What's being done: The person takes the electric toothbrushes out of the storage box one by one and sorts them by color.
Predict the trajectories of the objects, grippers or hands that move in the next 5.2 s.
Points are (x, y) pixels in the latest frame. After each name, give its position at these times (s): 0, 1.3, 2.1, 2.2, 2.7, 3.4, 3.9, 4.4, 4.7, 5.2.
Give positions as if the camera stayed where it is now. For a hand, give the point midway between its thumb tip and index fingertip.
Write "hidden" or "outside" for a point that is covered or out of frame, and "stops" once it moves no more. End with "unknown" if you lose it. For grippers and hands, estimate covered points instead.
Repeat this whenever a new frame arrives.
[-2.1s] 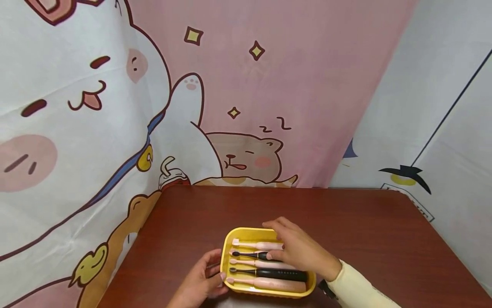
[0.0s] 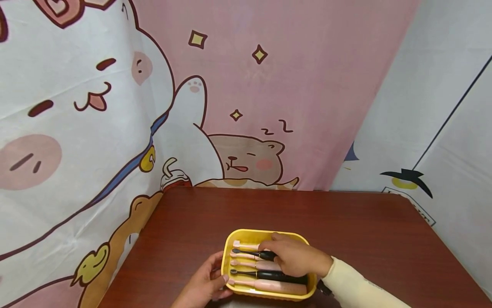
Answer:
black electric toothbrush: (268, 255) (284, 228) (302, 215) (305, 214) (317, 207) (322, 196) (325, 189) stops
right hand: (272, 257) (288, 226) (308, 214) (311, 212) (323, 205) (329, 194) (332, 186) stops

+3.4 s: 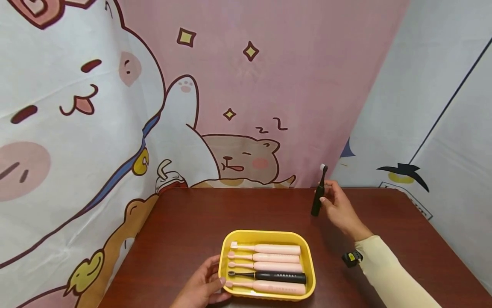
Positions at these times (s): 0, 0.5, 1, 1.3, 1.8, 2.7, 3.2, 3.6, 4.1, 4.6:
black electric toothbrush: (318, 194) (321, 187) stops
right hand: (326, 191) (329, 184) (330, 183) (329, 182) (329, 182) (328, 182) (334, 181) (340, 180) (326, 186) (296, 208)

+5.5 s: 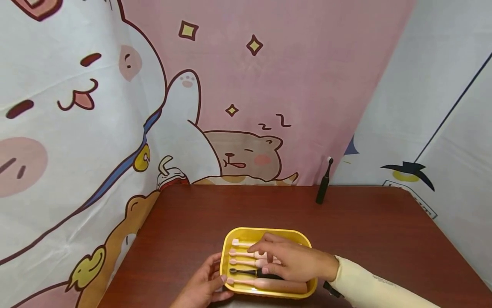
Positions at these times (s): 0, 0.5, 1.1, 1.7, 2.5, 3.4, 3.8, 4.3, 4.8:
pink electric toothbrush: (270, 285) (270, 285) (270, 285) (270, 285) (270, 285) (264, 283) (268, 286) (270, 286) (273, 273)
right hand: (260, 264) (255, 275) (256, 281) (256, 283) (258, 286) (263, 288) (269, 289) (272, 288) (270, 273)

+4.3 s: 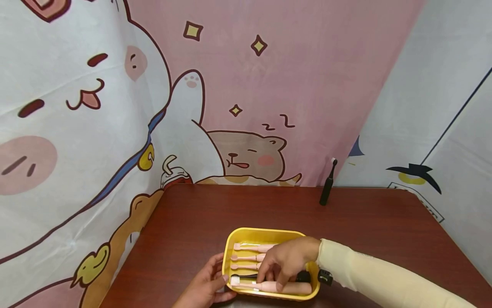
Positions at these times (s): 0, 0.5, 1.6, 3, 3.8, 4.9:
pink electric toothbrush: (272, 287) (275, 275) (280, 241) (312, 202) (330, 197) (359, 197)
right hand: (274, 289) (272, 273) (280, 234) (318, 200) (335, 195) (363, 195)

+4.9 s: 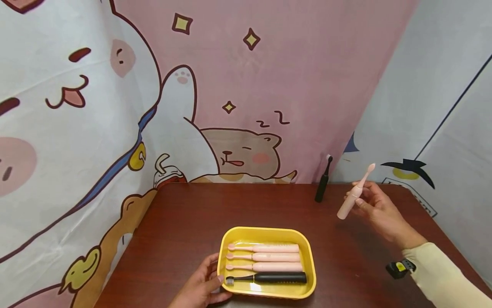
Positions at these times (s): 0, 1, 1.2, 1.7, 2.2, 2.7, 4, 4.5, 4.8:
pink electric toothbrush: (354, 194) (376, 193) (380, 194) (387, 194) (392, 197) stops
right hand: (358, 193) (381, 190) (386, 191) (393, 192) (396, 195) (396, 197) (400, 196) (404, 194) (417, 195)

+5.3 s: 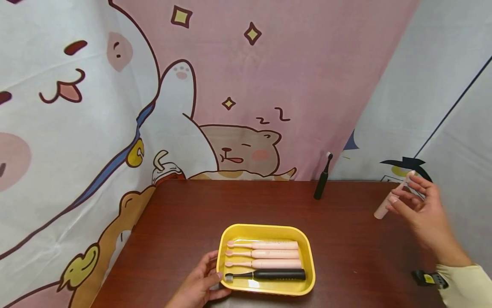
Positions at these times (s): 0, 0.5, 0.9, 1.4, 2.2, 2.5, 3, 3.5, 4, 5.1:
right hand: (409, 188) (377, 187) (356, 189) (322, 198) (278, 225) (270, 236) (263, 258) (262, 272) (263, 274) (271, 283)

